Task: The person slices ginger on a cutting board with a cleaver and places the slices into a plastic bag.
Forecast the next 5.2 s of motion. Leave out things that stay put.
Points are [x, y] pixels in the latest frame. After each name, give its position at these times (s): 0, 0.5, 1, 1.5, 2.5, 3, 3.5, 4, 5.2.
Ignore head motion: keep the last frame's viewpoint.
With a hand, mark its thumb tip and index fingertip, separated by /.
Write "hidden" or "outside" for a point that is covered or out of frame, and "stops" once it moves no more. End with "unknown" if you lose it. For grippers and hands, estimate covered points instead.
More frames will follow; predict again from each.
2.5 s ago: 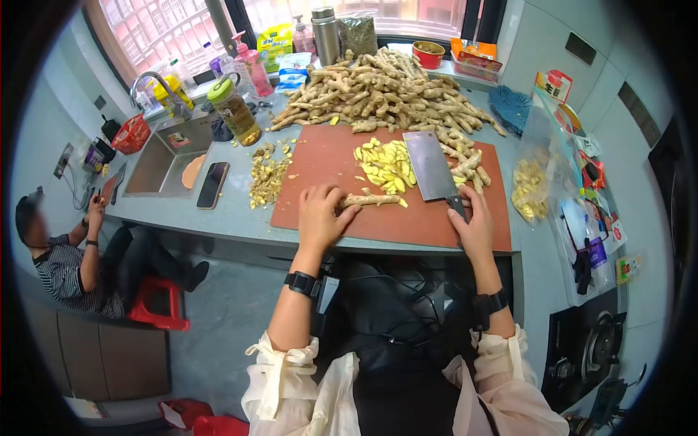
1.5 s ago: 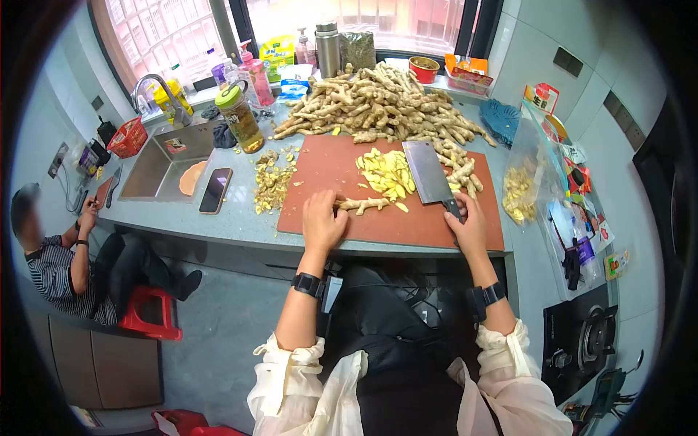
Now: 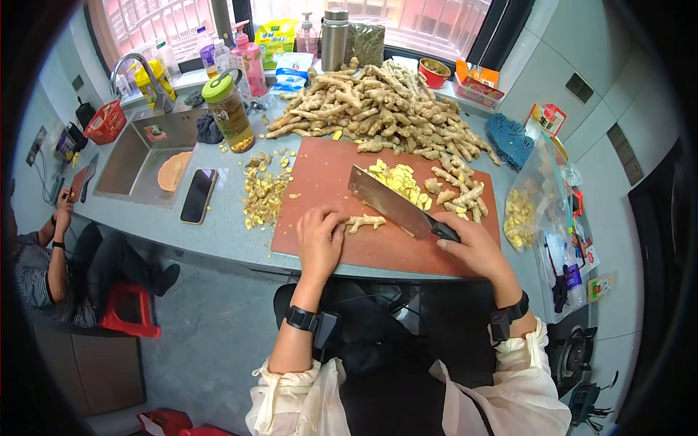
steel cleaver with black handle: [401, 210] [390, 215] [379, 208] [389, 206] [381, 194] [379, 208] [363, 199] [380, 190] [380, 210]
right hand: [443, 244]/[435, 218] [435, 245]/[428, 223] [416, 240]/[419, 227] [427, 239]/[425, 218] [410, 228]/[409, 206] [415, 238]/[419, 223] [402, 232]/[405, 218] [411, 228]/[410, 204] [418, 239]/[424, 225]

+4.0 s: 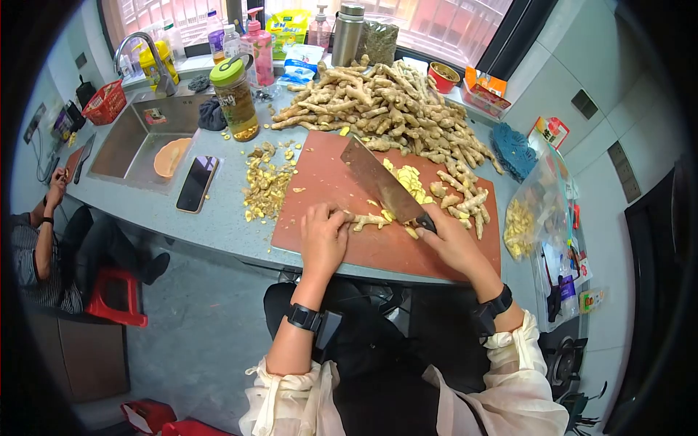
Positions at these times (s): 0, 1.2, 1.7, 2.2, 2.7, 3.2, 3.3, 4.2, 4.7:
steel cleaver with black handle: [389, 190] [387, 210] [383, 209] [381, 201] [387, 209] [378, 208] [379, 207] [385, 209] [389, 211]
right hand: [418, 231]/[418, 206] [424, 242]/[431, 228] [421, 245]/[426, 231] [414, 236]/[416, 222] [421, 244]/[427, 229] [418, 243]/[423, 229] [418, 243]/[423, 229] [419, 244]/[425, 231] [424, 247]/[431, 232]

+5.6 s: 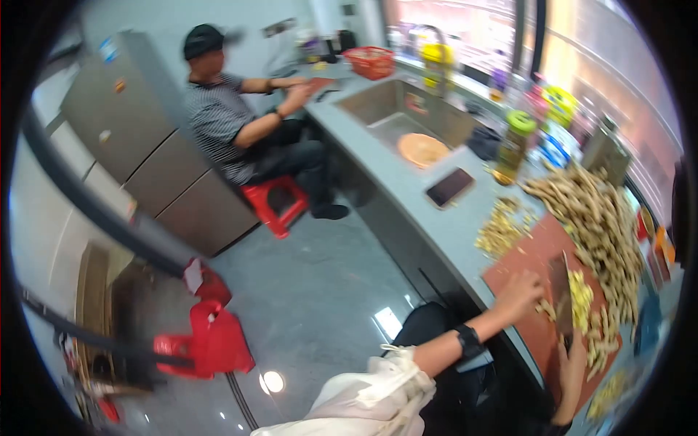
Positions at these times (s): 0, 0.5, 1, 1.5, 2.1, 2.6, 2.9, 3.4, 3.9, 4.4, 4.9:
right hand: [562, 345]/[572, 329] [563, 359]/[575, 333] [565, 352]/[572, 336] [564, 353]/[572, 336] [565, 352]/[570, 340] [566, 349]/[573, 335] [563, 348]/[572, 340] [568, 350]/[576, 345] [568, 351]/[578, 346] [562, 344]/[571, 337] [567, 352]/[577, 336]

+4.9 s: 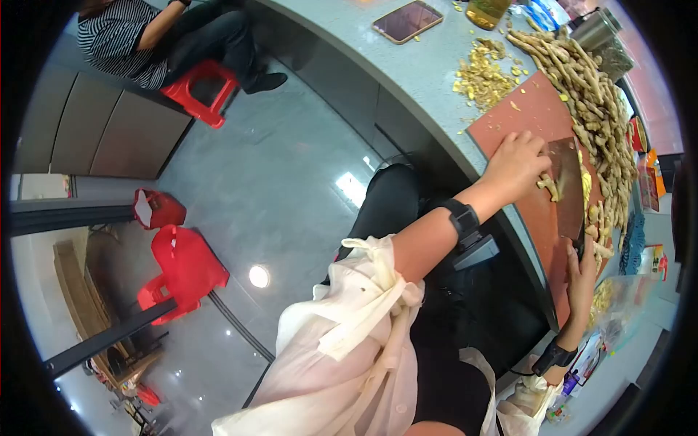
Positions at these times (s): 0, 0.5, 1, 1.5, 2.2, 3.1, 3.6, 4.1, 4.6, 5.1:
steel cleaver with black handle: [569, 198] [569, 212] [569, 212] [569, 212] [569, 212] [569, 212] [569, 212] [567, 212] [582, 206] [566, 212]
right hand: [571, 248]/[580, 231] [582, 247]/[598, 235] [419, 291]/[421, 276] [470, 244]/[473, 243] [383, 322]/[375, 311] [457, 183]/[449, 168] [578, 234]/[580, 225] [568, 264]/[584, 251] [578, 259]/[586, 242] [571, 264]/[582, 246]

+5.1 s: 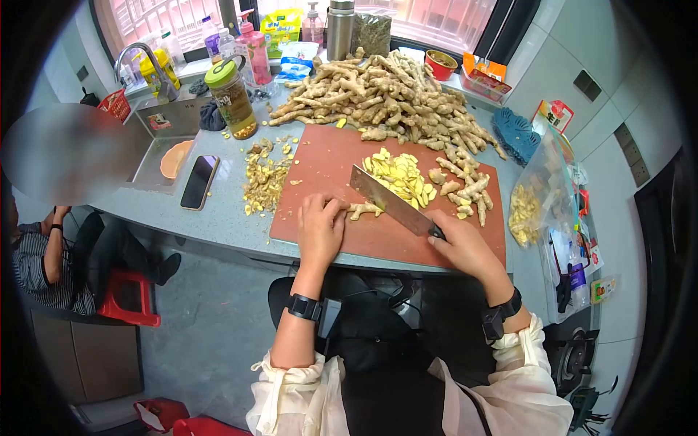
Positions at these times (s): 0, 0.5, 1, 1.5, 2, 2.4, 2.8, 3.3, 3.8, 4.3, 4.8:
steel cleaver with black handle: [397, 208] [392, 200] [389, 204] [380, 198] [397, 202] [393, 198] [399, 201] [391, 201] [386, 204] [371, 196] [382, 197]
right hand: [432, 240]/[429, 218] [425, 233]/[428, 216] [424, 234]/[430, 221] [411, 229]/[418, 216] [428, 235]/[425, 216] [425, 229]/[418, 204] [427, 232]/[431, 214] [426, 232]/[433, 218] [423, 233]/[431, 219] [406, 225]/[414, 214] [416, 227]/[425, 214]

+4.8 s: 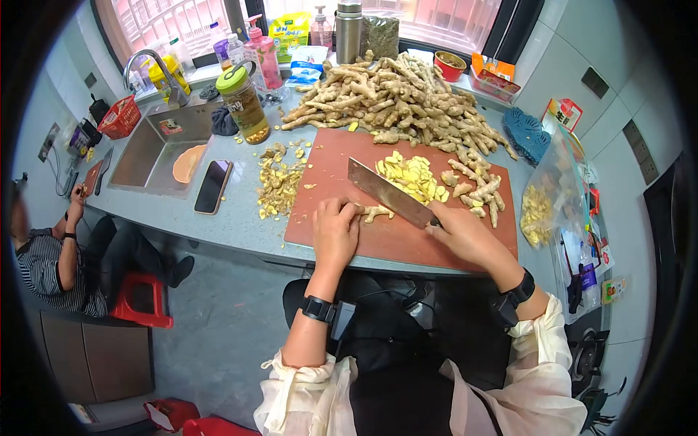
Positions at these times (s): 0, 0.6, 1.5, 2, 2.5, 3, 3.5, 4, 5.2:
steel cleaver with black handle: [396, 201] [391, 203] [393, 201] [388, 202] [383, 198] [395, 204] [378, 196] [390, 201] [389, 196]
right hand: [430, 230]/[438, 217] [427, 234]/[432, 217] [428, 230]/[436, 215] [426, 231]/[433, 219] [416, 228]/[423, 216] [428, 235]/[437, 223] [411, 228]/[419, 216] [424, 230]/[431, 218] [419, 227]/[425, 210]

